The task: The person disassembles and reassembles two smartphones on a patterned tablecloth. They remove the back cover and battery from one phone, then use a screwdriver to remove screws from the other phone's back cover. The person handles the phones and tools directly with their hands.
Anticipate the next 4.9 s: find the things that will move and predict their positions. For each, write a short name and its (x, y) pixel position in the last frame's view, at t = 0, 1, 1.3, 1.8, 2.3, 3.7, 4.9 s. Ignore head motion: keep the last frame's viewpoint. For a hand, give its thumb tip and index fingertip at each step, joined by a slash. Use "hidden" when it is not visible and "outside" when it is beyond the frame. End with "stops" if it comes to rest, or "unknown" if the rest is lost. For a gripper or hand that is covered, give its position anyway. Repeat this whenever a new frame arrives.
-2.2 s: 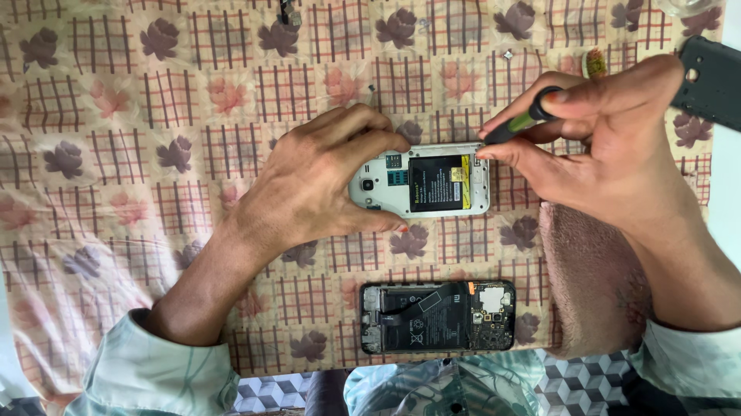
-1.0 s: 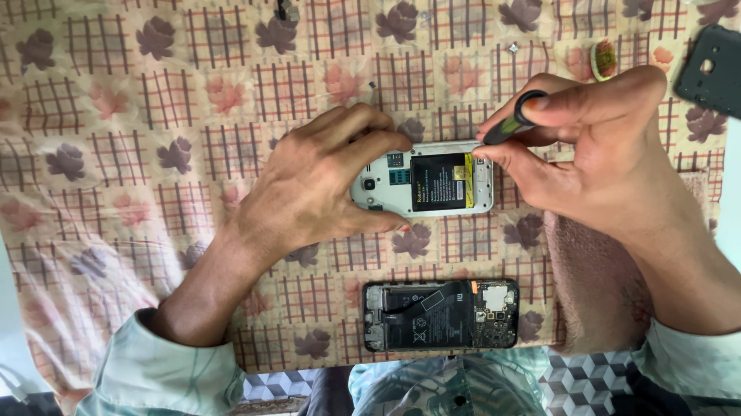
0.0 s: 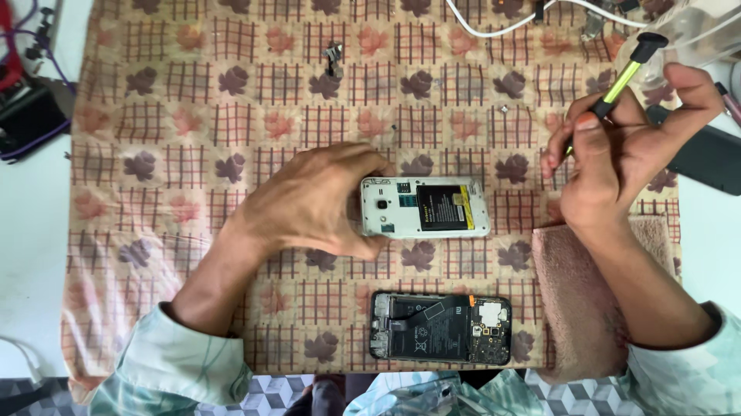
white smartphone with exposed battery: (425, 208) (438, 179) (454, 157) (445, 150) (358, 70) (139, 157) (139, 157)
black opened smartphone: (440, 328) (440, 328) (440, 328) (440, 328) (440, 328) (417, 311) (432, 213)
black and green screwdriver: (611, 95) (567, 93) (527, 135) (530, 128) (533, 126) (547, 95) (506, 157)
small phone circuit board: (490, 328) (490, 328) (490, 328) (490, 328) (490, 328) hidden (321, 98)
left hand: (372, 241)/(382, 171) (358, 157)/(372, 185) (380, 195)/(402, 131) (378, 156)/(391, 146) (296, 105)/(300, 98) (403, 349)/(391, 278) (358, 162)/(344, 110)
right hand: (579, 115)/(652, 79) (551, 120)/(576, 93) (491, 163)/(491, 153) (511, 132)/(499, 162) (529, 121)/(480, 133) (533, 130)/(552, 59) (506, 164)/(496, 159)

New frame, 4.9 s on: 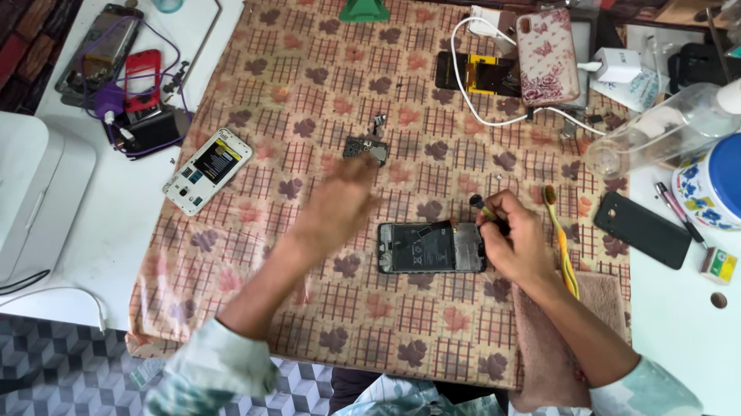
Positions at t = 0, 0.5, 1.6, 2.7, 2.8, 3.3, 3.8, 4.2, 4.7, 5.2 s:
black and green screwdriver: (491, 216) (497, 221) (496, 234) (476, 242) (473, 239) (491, 244) (495, 240) (513, 230) (521, 197) (510, 209)
small phone circuit board: (366, 150) (375, 164) (452, 239) (470, 252) (470, 254) (467, 247) (466, 243) stops
left hand: (383, 198)/(379, 161) (370, 173)/(377, 163) (432, 217)/(439, 208) (441, 251)/(450, 223) (443, 259)/(450, 231) (445, 264)/(448, 222) (447, 274)/(448, 226) (448, 269)/(450, 230) (448, 273)/(449, 217) (445, 265)/(451, 210)
right hand: (490, 221)/(484, 216) (491, 223)/(486, 217) (474, 240)/(471, 221) (475, 242)/(467, 234) (469, 235)/(463, 227) (470, 280)/(466, 223) (470, 259)/(468, 216) (488, 221)/(482, 203) (504, 211)/(510, 180) (513, 204)/(509, 202)

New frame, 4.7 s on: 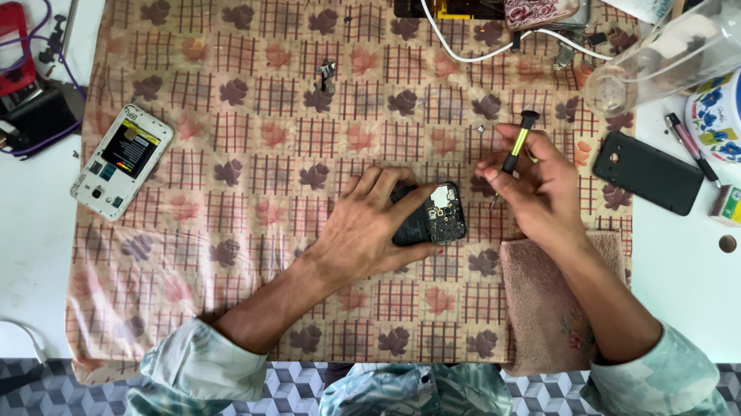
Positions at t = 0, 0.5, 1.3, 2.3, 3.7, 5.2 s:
black and green screwdriver: (513, 155) (500, 174) (502, 175) (505, 182) (532, 161) (495, 208)
small phone circuit board: (446, 211) (446, 211) (446, 211) (446, 211) (401, 196) (443, 221)
left hand: (432, 257)/(428, 191) (428, 250)/(430, 184) (422, 238)/(412, 166) (435, 253)/(426, 186) (402, 225)/(407, 171) (428, 240)/(419, 196)
right hand: (492, 172)/(499, 136) (504, 167)/(499, 164) (493, 177)/(498, 168) (496, 175)/(499, 178) (527, 154)/(526, 151) (473, 226)/(471, 228)

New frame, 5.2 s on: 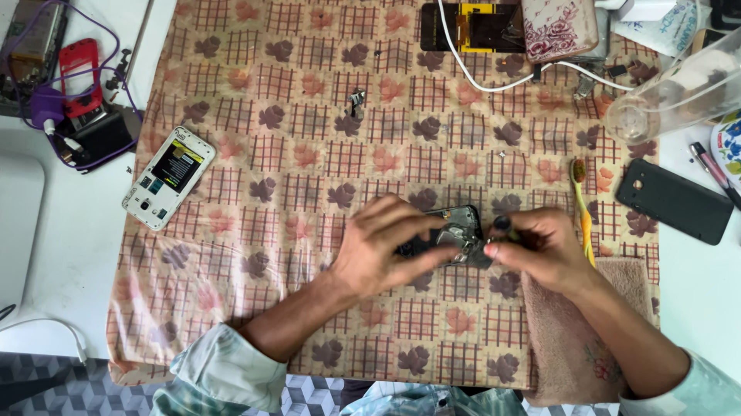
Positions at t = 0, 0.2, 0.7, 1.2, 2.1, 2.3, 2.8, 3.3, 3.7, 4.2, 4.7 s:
black opened smartphone: (426, 236) (426, 236) (426, 236) (429, 242) (401, 224) (401, 224) (401, 224) (410, 224) (407, 221) (405, 218) (389, 198)
black and green screwdriver: (518, 233) (518, 216) (500, 222) (539, 188) (499, 220) (499, 219) (499, 213) (517, 197) (496, 234) (479, 230) (483, 252)
small phone circuit board: (465, 246) (471, 243) (458, 242) (490, 206) (447, 235) (447, 232) (447, 228) (472, 205) (452, 219) (446, 212) (441, 258)
left hand: (451, 263)/(441, 221) (437, 241)/(431, 235) (434, 238)/(434, 229) (444, 269)/(444, 207) (426, 229)/(431, 211) (424, 223)/(428, 201) (425, 222)/(428, 207) (425, 245)/(418, 178) (435, 254)/(428, 195) (434, 258)/(425, 189) (409, 222)/(393, 163)
right hand: (496, 251)/(494, 253) (496, 231)/(504, 239) (486, 235)/(488, 245) (524, 201)/(520, 203) (477, 234)/(476, 229) (472, 242)/(488, 243) (478, 225)/(484, 229) (503, 205)/(507, 216) (481, 244)/(482, 245) (469, 240)/(478, 244) (473, 266)/(483, 262)

